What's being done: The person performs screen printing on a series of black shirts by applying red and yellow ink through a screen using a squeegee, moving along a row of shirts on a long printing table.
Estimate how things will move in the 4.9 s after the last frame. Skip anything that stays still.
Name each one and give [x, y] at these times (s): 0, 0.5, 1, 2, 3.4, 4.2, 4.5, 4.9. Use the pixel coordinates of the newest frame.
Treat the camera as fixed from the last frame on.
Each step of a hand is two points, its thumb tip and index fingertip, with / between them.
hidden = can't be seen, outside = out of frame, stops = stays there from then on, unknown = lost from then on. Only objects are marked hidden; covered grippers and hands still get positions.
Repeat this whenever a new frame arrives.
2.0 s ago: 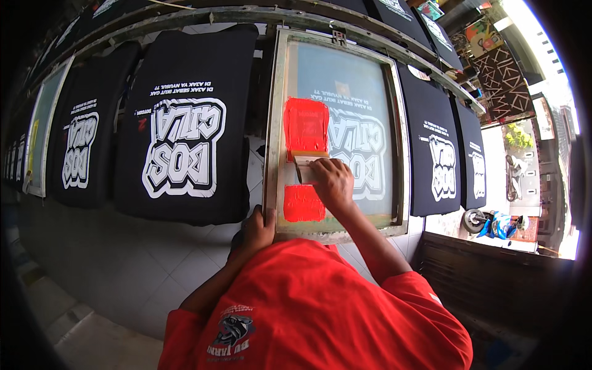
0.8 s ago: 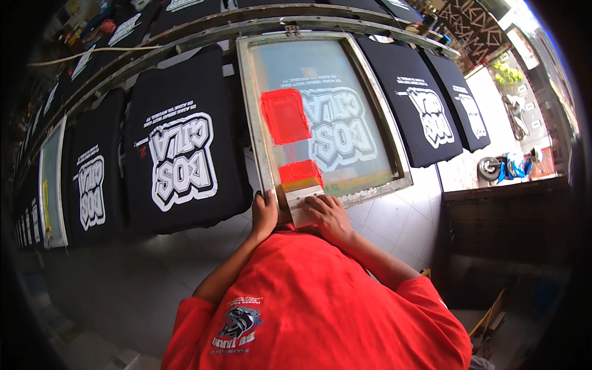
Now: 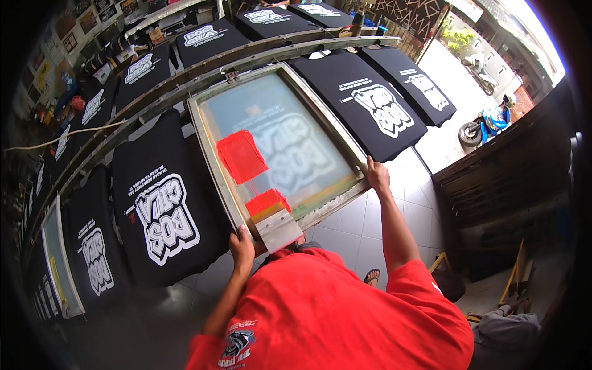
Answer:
screen frame with red ink: [276, 150] [299, 137] [356, 115] [379, 103] [378, 103] stops
squeegee with red ink: [277, 228] [277, 228] [277, 228] [277, 228] [277, 228] [277, 228] [374, 166] [379, 156]
left hand: [241, 226]/[244, 233] [253, 230]/[254, 233] [328, 187]/[324, 196] [361, 164]/[357, 175] [355, 163]/[352, 171] [356, 162]/[349, 174] [359, 159]/[352, 172] [361, 159]/[357, 170]
right hand: [369, 156]/[371, 172] [403, 158]/[398, 176] [431, 144]/[427, 159] [433, 119]/[429, 131] [431, 123]/[430, 134] [418, 155]/[414, 139] [399, 169]/[391, 157] [396, 147]/[393, 146]

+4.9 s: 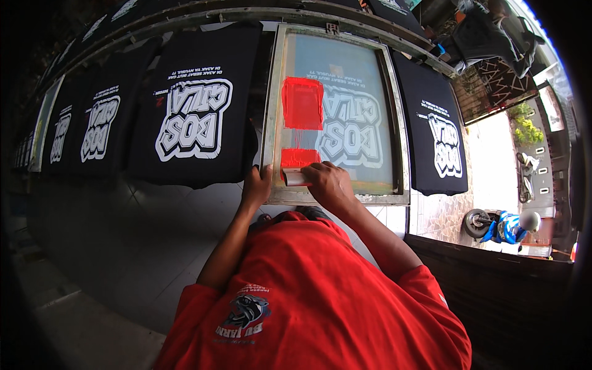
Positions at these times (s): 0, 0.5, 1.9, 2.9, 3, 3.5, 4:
screen frame with red ink: [338, 111] [334, 109] [334, 106] [338, 115] [338, 115] [356, 119] [435, 141]
squeegee with red ink: [299, 177] [308, 114] [302, 88] [301, 190] stops
left hand: [271, 166]/[264, 176] [271, 168]/[263, 176] [271, 171]/[263, 178] [267, 165]/[260, 175] [266, 166]/[260, 175] [270, 174]/[264, 184] [381, 180]/[372, 187]
right hand: [314, 180]/[309, 176] [319, 116]/[316, 108] [311, 87]/[308, 85] [340, 192]/[364, 172] [396, 181]/[417, 177] [428, 184]/[417, 198] [470, 196]/[460, 207]

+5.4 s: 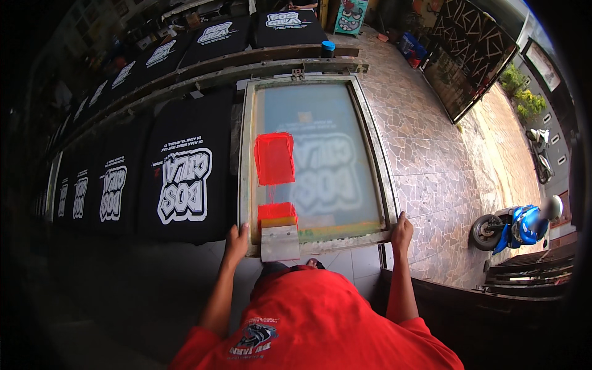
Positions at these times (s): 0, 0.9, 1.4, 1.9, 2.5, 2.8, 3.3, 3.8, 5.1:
screen frame with red ink: [316, 160] [317, 156] [312, 155] [306, 155] [307, 155] [309, 158] [312, 156] [319, 156] [318, 143]
squeegee with red ink: [279, 240] [304, 224] [296, 132] [303, 182] [301, 182] [290, 136] [291, 194] [292, 235] [288, 225]
left hand: [246, 224]/[243, 231] [256, 221]/[255, 227] [257, 223]/[255, 228] [257, 226]/[254, 232] [257, 225]/[254, 230] [257, 226]/[254, 232] [257, 222]/[255, 228] [257, 219]/[254, 225] [255, 207]/[250, 216]
right hand: [403, 213]/[397, 227] [290, 240]/[283, 230] [281, 140]/[280, 135] [283, 182]/[279, 176] [283, 179]/[280, 175] [279, 139]/[280, 136] [283, 202]/[278, 198] [277, 264]/[281, 234] [402, 186]/[397, 203]

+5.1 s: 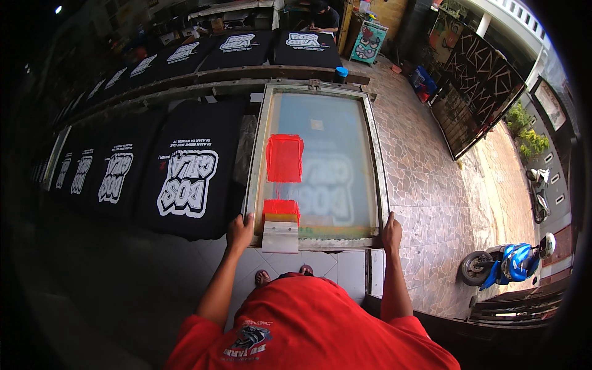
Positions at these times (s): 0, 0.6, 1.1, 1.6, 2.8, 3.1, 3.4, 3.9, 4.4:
screen frame with red ink: [318, 163] [321, 163] [321, 140] [321, 140] [321, 140] hidden hidden hidden hidden
left hand: [251, 214]/[244, 222] [246, 213]/[240, 219] [203, 276]/[203, 275] [120, 275]/[126, 273] [68, 302]/[71, 306] [58, 263]/[60, 264] [56, 258]/[58, 260] [39, 195]/[42, 196] [46, 180]/[49, 184]
right hand: [393, 212]/[387, 228] [398, 210]/[389, 222] [380, 175]/[387, 168] [142, 268]/[140, 266] [57, 237]/[59, 237] [50, 212]/[52, 210] [49, 187]/[53, 183] [54, 181]/[58, 180] [55, 181]/[58, 182]

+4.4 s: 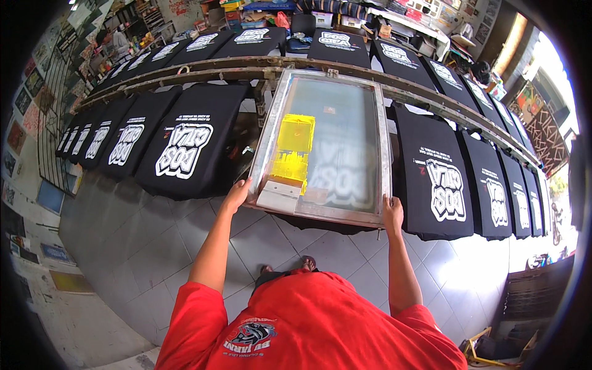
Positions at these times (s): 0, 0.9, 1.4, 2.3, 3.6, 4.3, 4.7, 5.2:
screen frame with yellow ink: [326, 144] [376, 193] [362, 188] [333, 156] [334, 159] [329, 154] stops
squeegee with yellow ink: [279, 196] [279, 196] [279, 196] [279, 196] [292, 204] [306, 141] [309, 141] [308, 161]
left hand: [250, 177]/[249, 188] [303, 220]/[294, 225] [272, 218]/[267, 224] [255, 193]/[254, 204] [268, 195]/[270, 204] stops
right hand: [387, 196]/[391, 200] [434, 291]/[424, 301] [424, 279]/[416, 281] [403, 207]/[400, 222] [299, 216]/[297, 201] [312, 143]/[310, 138] [314, 141]/[312, 136] [312, 162]/[307, 154]

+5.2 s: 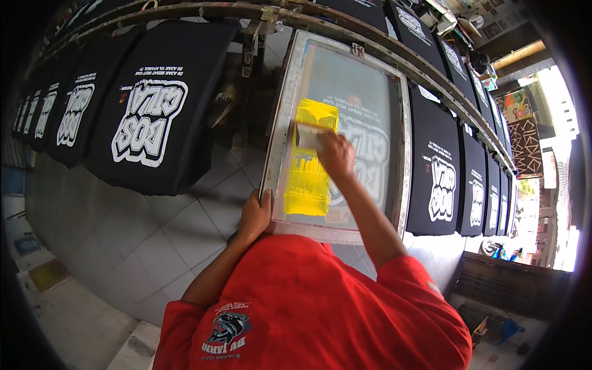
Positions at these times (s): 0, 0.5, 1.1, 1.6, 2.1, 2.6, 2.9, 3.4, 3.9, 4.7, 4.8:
screen frame with yellow ink: [340, 137] [342, 139] [346, 148] [384, 170] [440, 186] [444, 182] [443, 180] [439, 175] stops
squeegee with yellow ink: [312, 137] [319, 145] [417, 232] [417, 232] [417, 232] [417, 232] [417, 232] [417, 232] [416, 228] [428, 146] [425, 151]
left hand: [268, 190]/[265, 196] [268, 183]/[265, 189] [262, 178]/[260, 185] [307, 220]/[300, 218] [399, 222]/[388, 225] [400, 211]/[389, 215] [400, 208]/[389, 211] [394, 210]/[382, 213] [396, 208]/[382, 211] [401, 211]/[388, 214] [399, 212]/[387, 216]
right hand: [324, 147]/[320, 137] [334, 158]/[332, 154] [370, 221]/[395, 213] [429, 239]/[419, 240] [458, 240]/[448, 244] [463, 229]/[454, 233] [461, 230]/[452, 234] [457, 230]/[454, 231] [418, 244]/[421, 231] [436, 155]/[436, 148] [433, 161]/[433, 154]

